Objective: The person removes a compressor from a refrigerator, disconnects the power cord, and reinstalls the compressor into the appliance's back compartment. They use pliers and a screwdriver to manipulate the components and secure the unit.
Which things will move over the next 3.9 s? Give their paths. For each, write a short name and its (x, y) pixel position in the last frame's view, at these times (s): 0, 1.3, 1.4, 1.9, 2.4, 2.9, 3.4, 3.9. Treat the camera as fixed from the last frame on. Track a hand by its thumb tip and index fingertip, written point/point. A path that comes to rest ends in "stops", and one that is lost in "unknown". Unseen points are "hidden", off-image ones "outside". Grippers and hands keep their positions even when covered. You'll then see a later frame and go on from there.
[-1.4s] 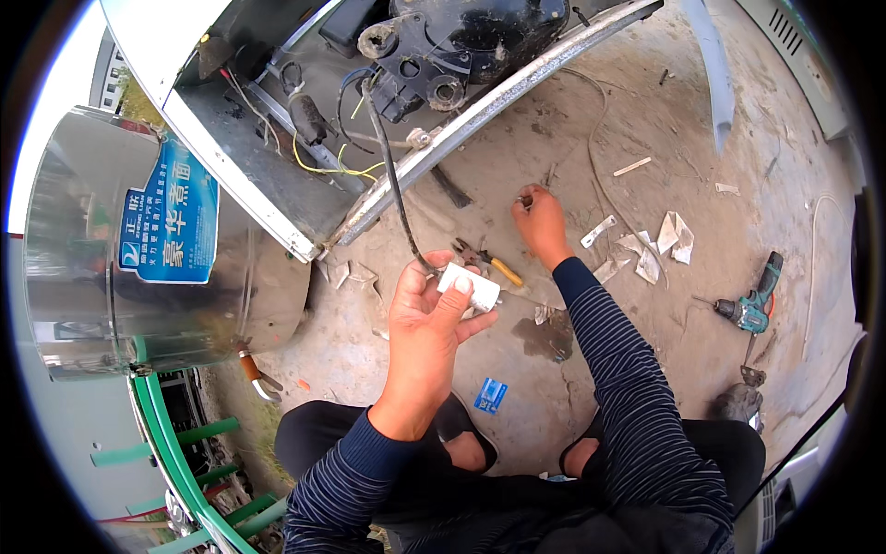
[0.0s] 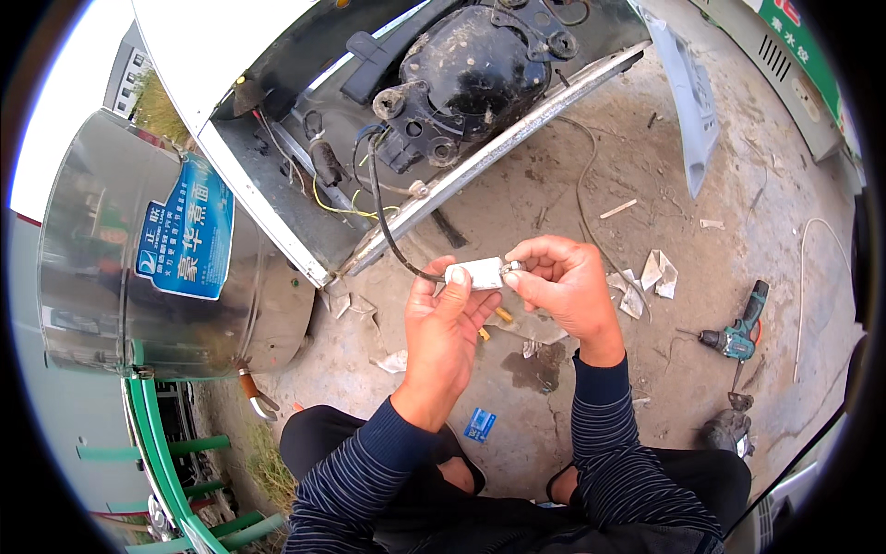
white cylindrical capacitor on black cord: (475, 274) (462, 278) (460, 278) (454, 277) (452, 276) (449, 278) stops
small metal nut: (515, 266) (499, 276) (497, 276) (489, 276) (488, 274) (485, 277) (481, 283) (475, 280)
left hand: (457, 271)/(454, 262) (443, 272)/(440, 263) (443, 271)/(438, 262) (442, 271)/(431, 260) (441, 272)/(428, 261) (440, 268)/(425, 263) (441, 267)/(424, 268) (436, 271)/(419, 268)
right hand: (510, 276)/(510, 262) (496, 290)/(494, 269) (495, 291)/(491, 269) (495, 285)/(491, 266) (490, 283)/(486, 272) (489, 285)/(486, 267) (483, 284)/(483, 290) (482, 269)/(481, 298)

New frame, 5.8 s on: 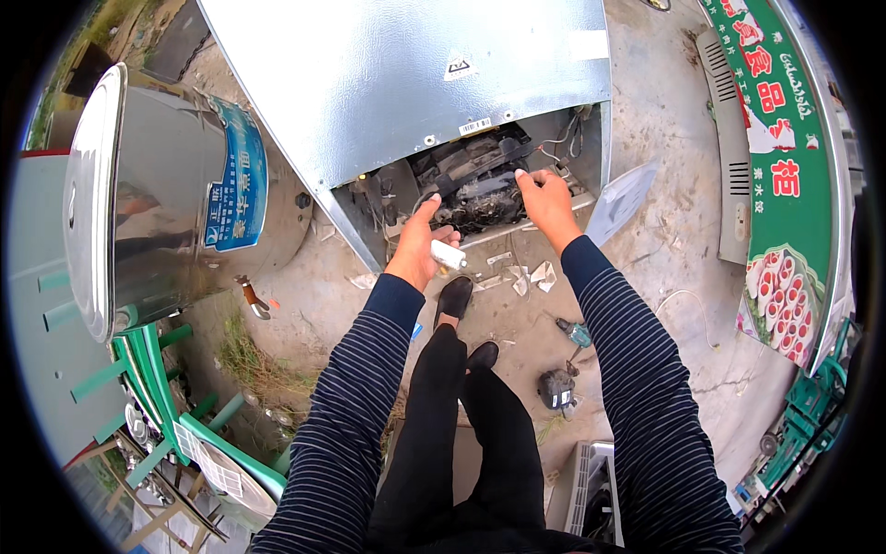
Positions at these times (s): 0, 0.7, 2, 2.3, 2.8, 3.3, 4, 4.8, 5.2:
dusty black compressor with white label: (480, 198) (478, 199) (607, 411) (658, 468) (698, 482) (750, 446) (725, 478) (719, 507) (721, 528)
white cylindrical capacitor on black cord: (447, 255) (455, 258) (565, 458) (637, 486) (714, 466) (766, 428) (742, 462) (734, 495) (733, 515)
left hand: (437, 199)/(430, 209) (428, 213)/(433, 224) (581, 415)/(580, 415) (661, 454)/(659, 454) (723, 454)/(719, 454) (770, 421)/(768, 422) (742, 461)/(741, 460) (732, 496)/(732, 495) (734, 517)/(732, 515)
right hand: (520, 174)/(528, 182) (519, 180)/(517, 209) (606, 449)/(596, 448) (639, 502)/(630, 497) (682, 503)/(678, 497) (739, 461)/(735, 457) (716, 486)/(716, 483) (713, 511)/(713, 509) (715, 533)/(714, 531)

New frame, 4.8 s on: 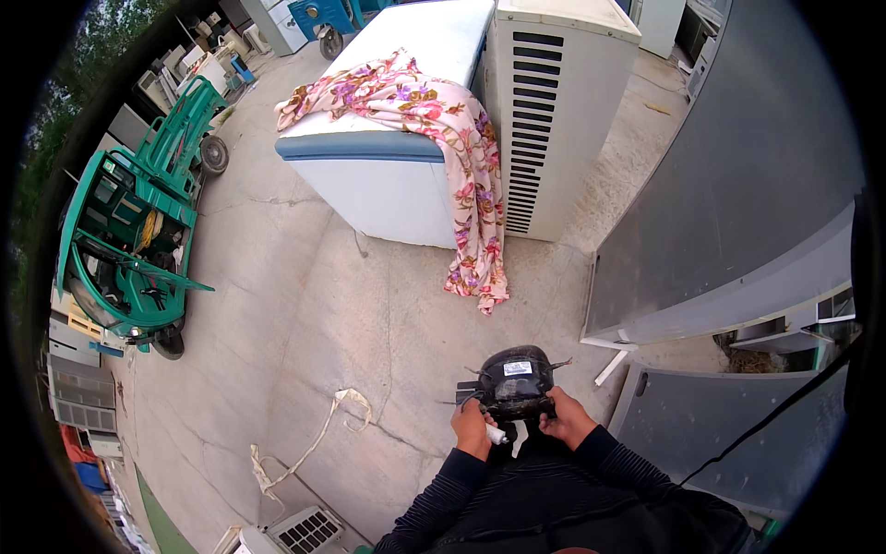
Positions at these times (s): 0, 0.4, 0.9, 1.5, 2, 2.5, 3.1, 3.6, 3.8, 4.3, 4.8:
dusty black compressor with white label: (515, 381) (451, 225) (414, 91) (413, 96) (413, 96) hidden hidden hidden hidden hidden hidden
white cylindrical capacitor on black cord: (496, 434) (434, 296) (383, 132) (374, 148) hidden hidden hidden hidden hidden hidden hidden
left hand: (475, 400)/(477, 402) (408, 257)/(411, 259) (373, 105)/(376, 109) (363, 123)/(363, 126) (438, 251)/(436, 257) (619, 384)/(612, 381) (667, 512)/(661, 509) (676, 518)/(671, 516) (673, 522)/(668, 520) (707, 526)/(703, 523) (699, 549)/(695, 545)
right hand: (547, 394)/(546, 398) (491, 239)/(491, 244) (437, 101)/(437, 108) (472, 163)/(470, 171) (511, 453)/(501, 447) (545, 525)/(539, 519) outside outside outside outside outside

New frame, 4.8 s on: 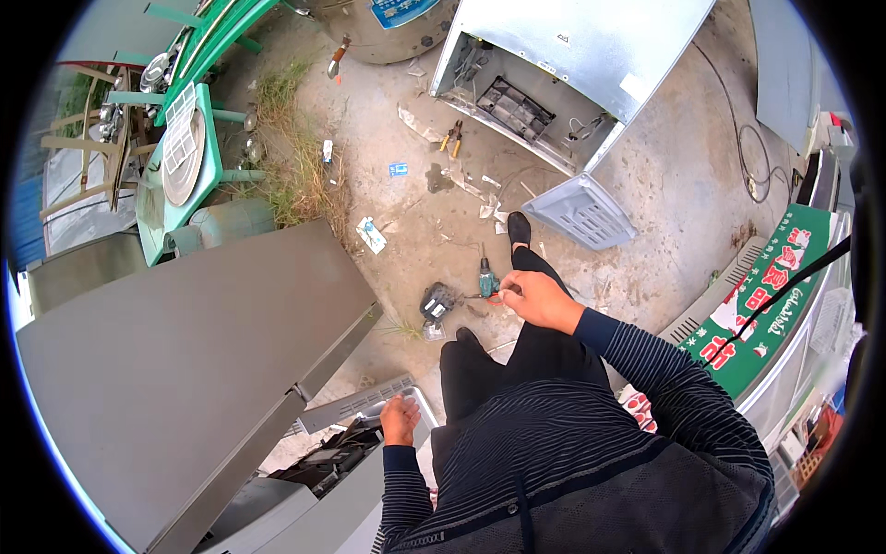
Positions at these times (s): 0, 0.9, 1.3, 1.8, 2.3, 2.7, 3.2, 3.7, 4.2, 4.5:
black plastic drip tray: (515, 108) (516, 112) (518, 110) (494, 242) (520, 309) (505, 333) (497, 333) stops
left hand: (398, 397)/(402, 395) (333, 270)/(334, 273) (302, 151)/(302, 153) (420, 184)/(421, 188) (436, 222)/(433, 227) (441, 244)/(438, 245) (431, 260)/(427, 261) (433, 256)/(430, 258) (431, 293)/(418, 289) (432, 288)/(424, 285)
right hand: (505, 297)/(508, 292) (521, 142)/(522, 136) (524, 137)/(523, 130) (486, 269)/(489, 266) (511, 324)/(510, 324) (483, 340)/(484, 343) (442, 295)/(444, 301) (442, 297)/(442, 302) (439, 323)/(432, 320) (434, 320)/(426, 314)

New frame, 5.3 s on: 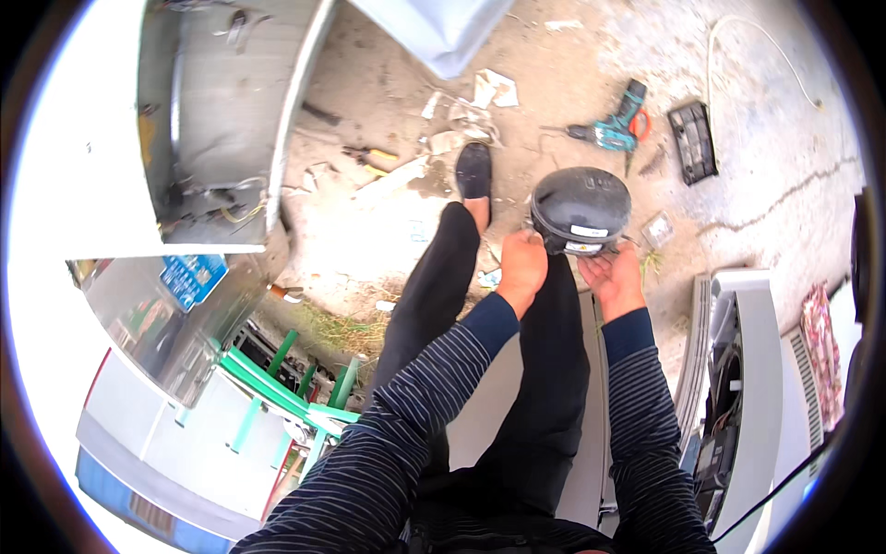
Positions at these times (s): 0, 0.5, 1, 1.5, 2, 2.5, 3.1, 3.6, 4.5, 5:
black compressor with yellow warning sticker: (580, 211) (284, 212) (220, 139) (232, 110) (236, 111) (239, 112) (237, 106) (238, 105) (259, 97) (247, 84)
left hand: (538, 234)/(542, 245) (265, 287)/(277, 281) (219, 203)/(224, 199) (230, 176)/(232, 170) (235, 175)/(239, 170) (232, 177)/(237, 172) (229, 170)/(237, 163) (231, 169)/(237, 162) (236, 163)/(246, 156) (223, 156)/(232, 142)
right hand: (620, 238)/(592, 240) (345, 219)/(349, 231) (247, 131)/(250, 163) (259, 93)/(269, 118) (257, 91)/(267, 115) (263, 92)/(274, 113) (265, 81)/(274, 102) (265, 78)/(279, 97) (285, 55)/(318, 70) (283, 36)/(308, 56)

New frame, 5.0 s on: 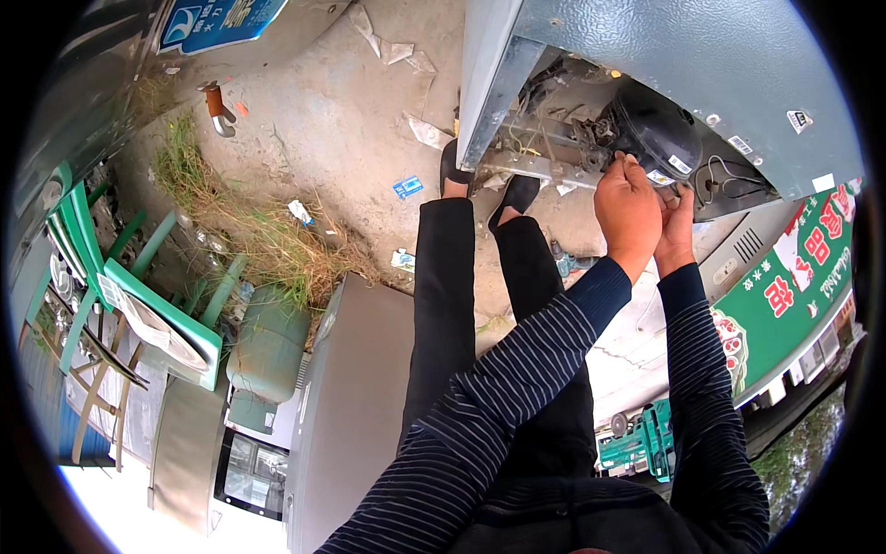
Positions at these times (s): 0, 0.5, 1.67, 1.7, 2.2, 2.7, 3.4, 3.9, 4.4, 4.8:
black compressor with yellow warning sticker: (653, 136) (659, 132) (675, 143) (676, 143) (678, 141) (655, 137) (640, 136) (647, 138) (641, 137) (675, 151)
left hand: (627, 153)/(640, 175) (644, 147)/(645, 158) (678, 161)/(670, 170) (679, 161)/(670, 169) (682, 166)/(675, 176) (640, 158)/(636, 177) (628, 155)/(629, 162) (611, 172)/(611, 165) (599, 165)/(581, 153) (668, 167)/(680, 109)
right hand: (677, 180)/(651, 176) (687, 181)/(659, 167) (567, 152)/(578, 137) (568, 153)/(578, 137) (570, 144)/(576, 132) (593, 238)/(598, 218) (672, 213)/(671, 201) (672, 198)/(639, 219) (649, 185)/(625, 182) (643, 179)/(624, 177)

